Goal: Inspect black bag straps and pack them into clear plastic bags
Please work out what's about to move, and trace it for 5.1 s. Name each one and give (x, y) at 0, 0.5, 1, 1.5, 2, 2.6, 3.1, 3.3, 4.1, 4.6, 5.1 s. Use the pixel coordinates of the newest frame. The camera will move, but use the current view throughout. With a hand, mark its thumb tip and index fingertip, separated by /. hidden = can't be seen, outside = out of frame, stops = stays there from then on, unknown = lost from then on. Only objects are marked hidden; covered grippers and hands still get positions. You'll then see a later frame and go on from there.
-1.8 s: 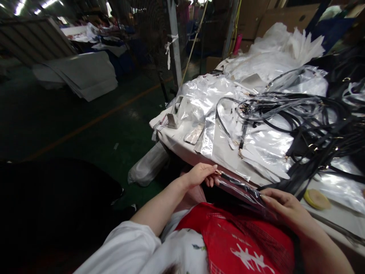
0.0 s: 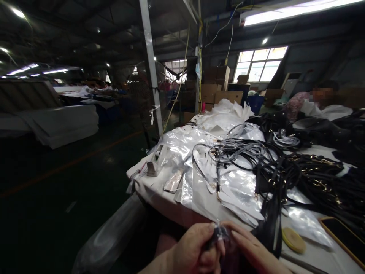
black strap in clear plastic sleeve: (221, 237) (222, 230) (207, 241) (228, 237) (204, 229) (202, 210) (209, 217) (215, 231) (211, 242) (208, 245) (219, 260)
left hand: (212, 222)/(224, 252) (212, 234)/(213, 231) (199, 196)/(211, 200) (221, 230)/(228, 257) (204, 220)/(206, 205) (187, 187)/(200, 211) (219, 227)/(212, 219) (226, 252)/(212, 240) (208, 219)/(216, 245) (208, 227)/(211, 255) (211, 230)/(220, 250)

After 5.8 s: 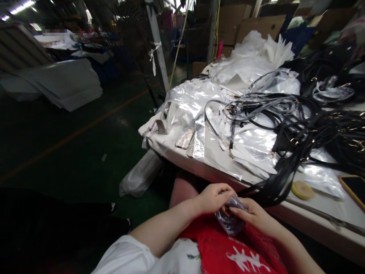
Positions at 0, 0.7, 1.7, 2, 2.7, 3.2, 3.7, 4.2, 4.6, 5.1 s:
black strap in clear plastic sleeve: (231, 215) (223, 218) (223, 218) (225, 216) (219, 227) (223, 225) (229, 226) (233, 209) (231, 217) (229, 213)
white paper tie strip: hidden (243, 162) (292, 148) (279, 161) (249, 192) (226, 215) (233, 210) (236, 196) (236, 196) (236, 193)
left hand: (235, 193)/(237, 198) (231, 200)/(229, 207) (229, 201)/(228, 208) (228, 197)/(228, 208) (227, 203)/(228, 210) (229, 205)/(230, 213) (236, 211)/(234, 214) (239, 199)/(233, 204) (239, 197)/(233, 206) (236, 194)/(230, 203)
right hand: (230, 209)/(227, 214) (250, 162)/(248, 159) (286, 150)/(281, 150) unknown

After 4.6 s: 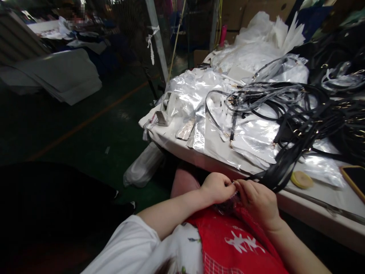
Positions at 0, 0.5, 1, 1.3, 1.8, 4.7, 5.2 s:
black strap in clear plastic sleeve: (229, 204) (227, 201) (231, 199) (231, 186) (256, 176) hidden hidden
white paper tie strip: (234, 185) (235, 182) (242, 181) (236, 164) hidden hidden hidden
black strap in clear plastic sleeve: hidden hidden hidden hidden hidden (292, 195) (239, 183)
left hand: (238, 186)/(232, 195) (235, 183)/(229, 192) (230, 170)/(231, 177) (227, 158)/(227, 167) unknown
right hand: (238, 186)/(237, 186) (237, 180)/(235, 183) (259, 173)/(257, 183) (241, 182)/(237, 173) (277, 158)/(277, 162) unknown

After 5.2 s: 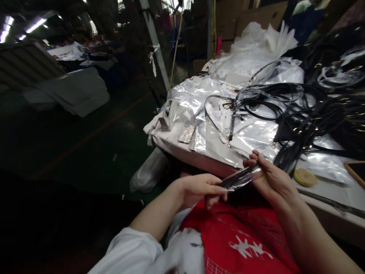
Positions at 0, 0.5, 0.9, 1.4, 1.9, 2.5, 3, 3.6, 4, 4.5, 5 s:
black strap in clear plastic sleeve: (238, 180) (233, 199) (228, 198) (222, 202) (218, 208) (227, 196) (225, 190) (230, 183) (209, 176) (222, 175) (224, 175)
left hand: (229, 192)/(226, 200) (223, 200)/(224, 201) (207, 200)/(201, 204) (220, 203)/(218, 215) (231, 205)/(224, 220) (222, 194)/(215, 200) (225, 186)/(223, 205) (223, 181)/(223, 190) (195, 144)/(202, 144) (213, 165)/(226, 181) (221, 181)/(222, 179)

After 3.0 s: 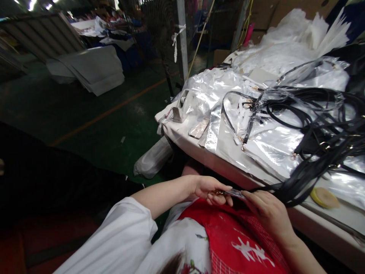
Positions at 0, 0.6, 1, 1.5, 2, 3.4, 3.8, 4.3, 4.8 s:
black strap in clear plastic sleeve: (233, 193) (239, 187) (220, 176) (235, 179) (235, 179) (234, 183) (220, 165) (215, 169) (217, 162)
left hand: (233, 190)/(229, 208) (233, 184)/(233, 194) (210, 141)/(216, 142) (229, 167)/(239, 187) (233, 184)/(232, 182) (237, 170)/(233, 194) unknown
right hand: (246, 200)/(242, 195) (243, 193)/(242, 184) unknown

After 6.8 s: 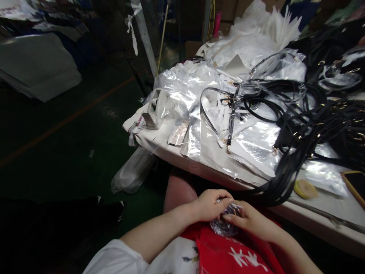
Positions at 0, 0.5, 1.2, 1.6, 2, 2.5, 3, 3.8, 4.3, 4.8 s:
black strap in clear plastic sleeve: (226, 218) (225, 222) (225, 222) (225, 224) (225, 224) (225, 226) (226, 228) (225, 225) (225, 227) (227, 231)
white paper tie strip: hidden hidden hidden hidden (239, 158) (239, 158) (243, 156) (244, 205) (225, 228) (231, 231)
left hand: (231, 201)/(233, 205) (234, 203)/(231, 212) (234, 204)/(231, 211) (234, 206)/(232, 212) (233, 205)/(232, 212) (231, 207)/(233, 211) (231, 209)/(232, 212) (229, 205)/(230, 211) (230, 207)/(231, 212) (230, 210)/(233, 215)
right hand: (224, 218)/(220, 217) (249, 160)/(248, 158) (251, 158)/(247, 160) (248, 160)/(246, 159) (249, 159)/(245, 159) (247, 160)/(245, 161) (251, 156)/(249, 156) (258, 206)/(266, 211) (228, 231)/(228, 233) (241, 232)/(245, 238)

